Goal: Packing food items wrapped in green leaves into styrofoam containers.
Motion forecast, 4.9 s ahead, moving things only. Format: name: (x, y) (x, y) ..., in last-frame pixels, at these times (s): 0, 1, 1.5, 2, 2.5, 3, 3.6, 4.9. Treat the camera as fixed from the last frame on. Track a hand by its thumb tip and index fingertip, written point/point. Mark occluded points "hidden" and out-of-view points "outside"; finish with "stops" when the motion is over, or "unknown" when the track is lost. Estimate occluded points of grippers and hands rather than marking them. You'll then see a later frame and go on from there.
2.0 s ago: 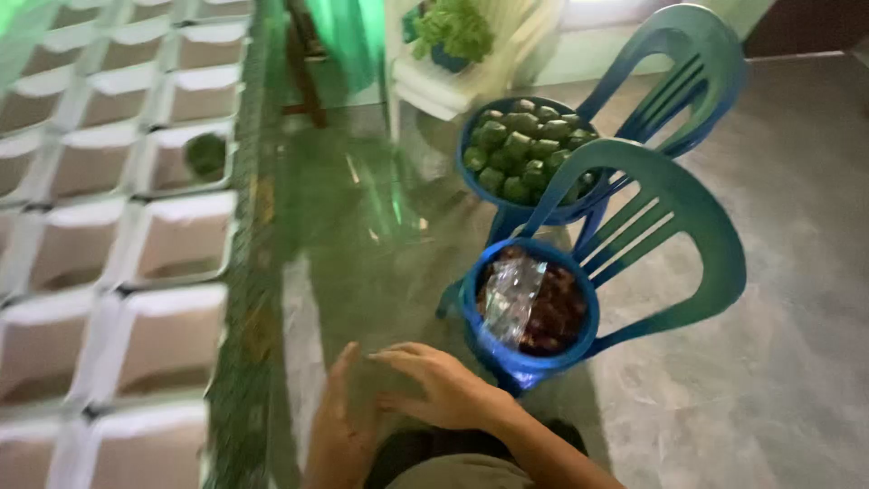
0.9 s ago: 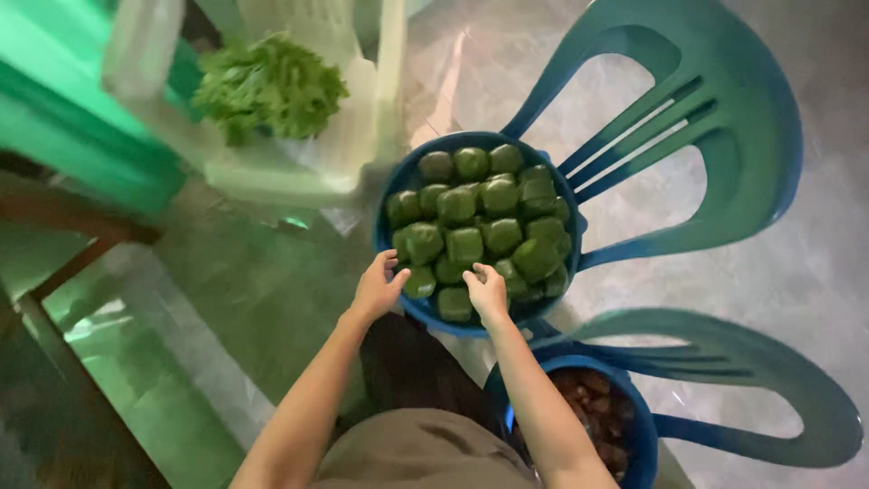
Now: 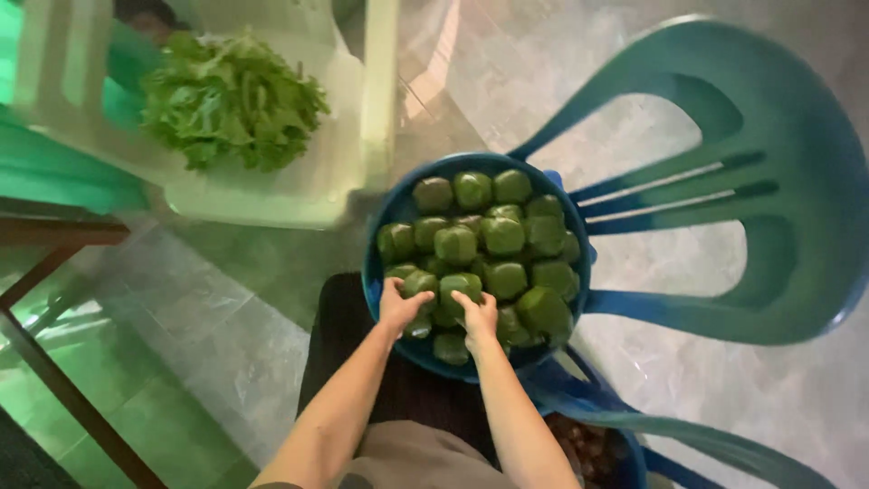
green leaf-wrapped packet: (420, 285) outside outside outside outside outside outside outside
green leaf-wrapped packet: (460, 291) outside outside outside outside outside outside outside
left hand: (430, 292)/(400, 279) outside outside outside outside outside outside outside
right hand: (453, 292)/(474, 288) outside outside outside outside outside outside outside

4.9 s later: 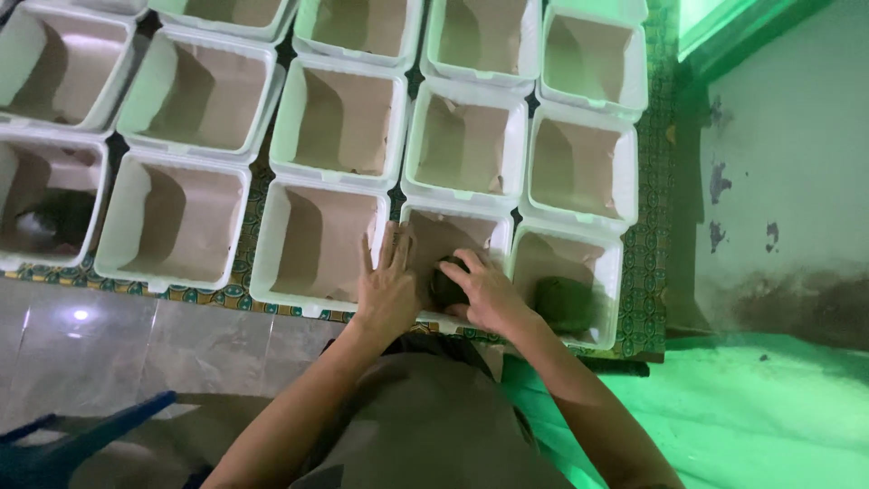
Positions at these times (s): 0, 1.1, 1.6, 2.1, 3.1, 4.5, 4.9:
green leaf-wrapped packet: (451, 283) hidden hidden hidden hidden (474, 275) (474, 275)
green leaf-wrapped packet: hidden hidden outside outside outside (0, 396) (245, 323)
green leaf-wrapped packet: hidden hidden hidden hidden hidden (6, 474) (232, 413)
green leaf-wrapped packet: hidden hidden hidden outside outside outside (158, 413)
left hand: (415, 293)/(406, 267) outside outside outside outside outside (98, 406)/(229, 318)
right hand: (468, 307)/(445, 263) outside outside outside outside (82, 365)/(114, 332) (271, 304)/(280, 287)

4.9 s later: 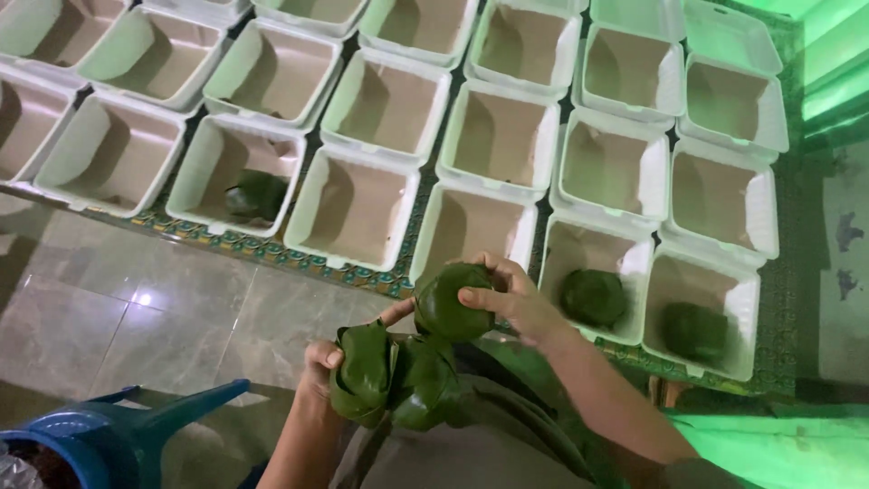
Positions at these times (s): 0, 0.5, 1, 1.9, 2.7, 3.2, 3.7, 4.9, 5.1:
green leaf-wrapped packet: (454, 302) (490, 258) (474, 263) (470, 262) (470, 262) (470, 262) (470, 262) hidden hidden
green leaf-wrapped packet: (424, 383) (392, 286) (379, 240) (363, 222) (365, 221) (371, 234) (364, 236) (314, 229) (314, 229)
green leaf-wrapped packet: (364, 374) (337, 301) (332, 250) (254, 267) (266, 294) (271, 301) (269, 284) (153, 184) (159, 184)
left hand: (333, 356)/(412, 300) (314, 293)/(369, 235) (296, 233)/(334, 209) (215, 253)/(245, 241) (233, 279)/(259, 276) (238, 289)/(265, 287) (236, 273)/(258, 261) (125, 208)/(100, 200) (123, 207)/(99, 198)
right hand: (464, 290)/(464, 277) (480, 255)/(487, 236) (475, 259)/(488, 237) (359, 216)/(349, 196) (364, 199)/(347, 194) (361, 224)/(340, 229) (346, 232)/(321, 217) (140, 175)/(134, 155) (150, 174)/(135, 157)

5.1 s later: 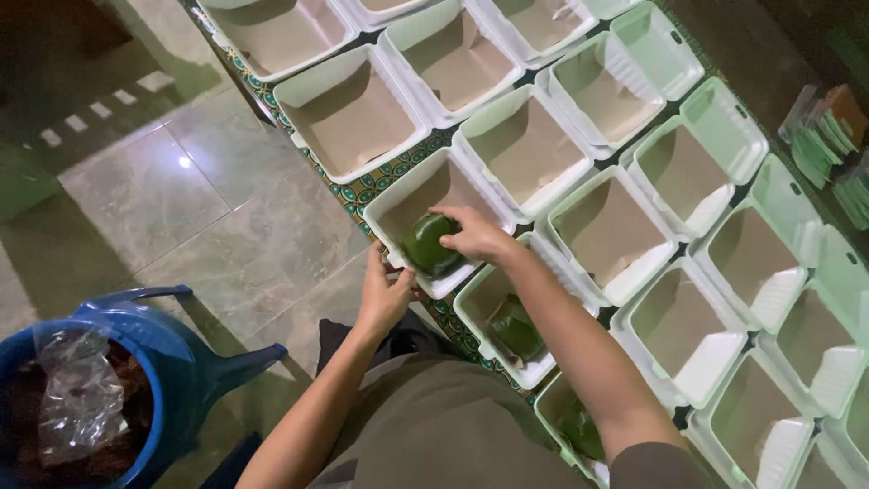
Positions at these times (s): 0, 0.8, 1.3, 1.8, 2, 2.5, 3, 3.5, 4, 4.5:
left hand: (411, 267)/(389, 237) (400, 273)/(375, 242) (409, 269)/(388, 240) (351, 370)/(318, 345) (291, 483)/(244, 470) outside outside outside outside outside
right hand: (441, 240)/(431, 209) (466, 230)/(472, 200) (451, 235)/(454, 215) (341, 332)/(332, 303) (249, 488)/(230, 464) outside outside outside outside outside

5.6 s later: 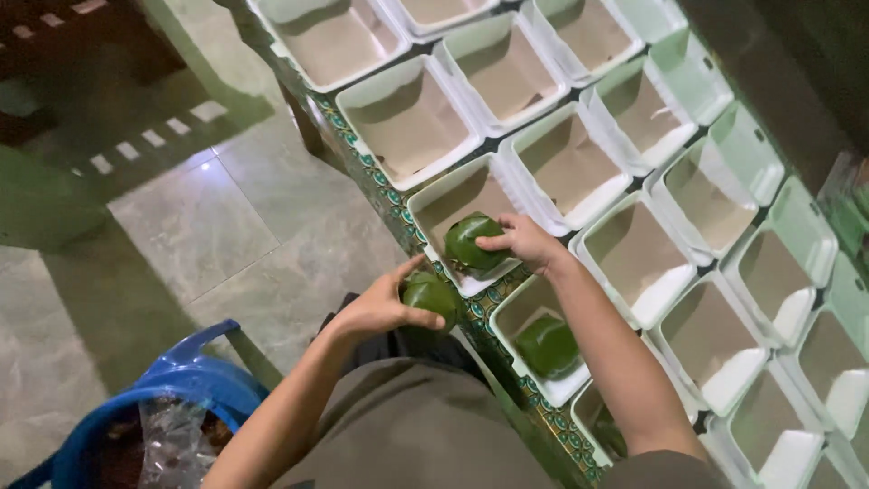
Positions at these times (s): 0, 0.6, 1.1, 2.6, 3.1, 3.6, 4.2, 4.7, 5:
green leaf-wrapped packet: (429, 299) (450, 308) (434, 275) (407, 115) (405, 156) (406, 164) (389, 165) stops
left hand: (437, 322)/(423, 257) (459, 318)/(448, 263) (444, 266)/(421, 235) (360, 121)/(374, 119) (370, 161)/(366, 164) (374, 169)/(367, 171) (339, 215)/(338, 214) (224, 474)/(221, 464) outside
right hand: (480, 242)/(479, 232) (481, 240)/(477, 233) (472, 237)/(470, 209) (427, 100)/(421, 96) (414, 134)/(416, 133) (411, 150)/(412, 146) (349, 167)/(345, 135) outside outside

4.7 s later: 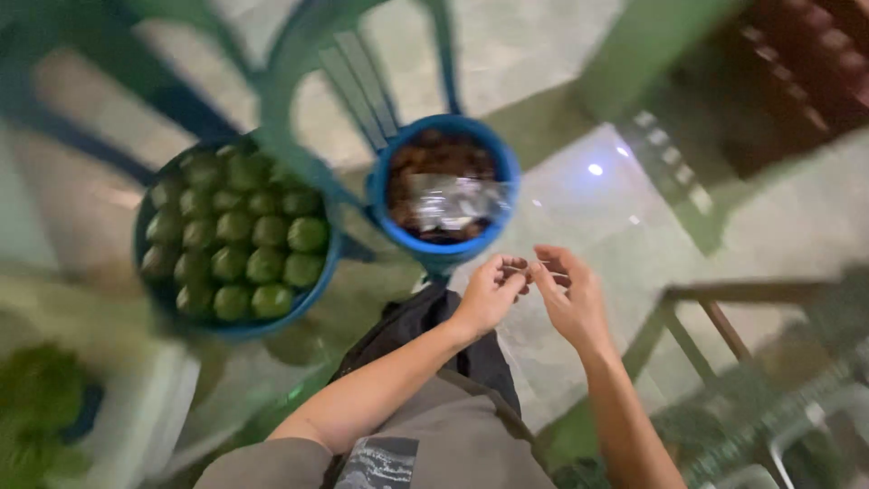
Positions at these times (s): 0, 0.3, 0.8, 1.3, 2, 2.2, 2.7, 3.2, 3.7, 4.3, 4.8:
green leaf-wrapped packet: (303, 269) (303, 269) (303, 269) (297, 260) (300, 262) (303, 252) (310, 251) (349, 261) (589, 340) outside outside
pair of green leaf-wrapped packets: (246, 265) (246, 265) (246, 265) (249, 257) (248, 251) (248, 247) (278, 251) (275, 266) (527, 273) (865, 294) outside
left hand: (525, 276)/(524, 268) (347, 241)/(351, 234) (224, 273)/(223, 273) (248, 262)/(218, 257) (251, 258)/(227, 257) (243, 244)/(252, 246) (286, 255)/(282, 256) (278, 267)/(283, 260) (506, 255)/(536, 258) outside outside
right hand: (536, 266)/(538, 250) (340, 231)/(343, 222) (296, 259)/(308, 251) (289, 271)/(308, 248) (291, 266)/(318, 253) (298, 252)/(313, 247) (308, 249)/(321, 243) (353, 263)/(362, 252) (606, 361)/(606, 338) outside outside

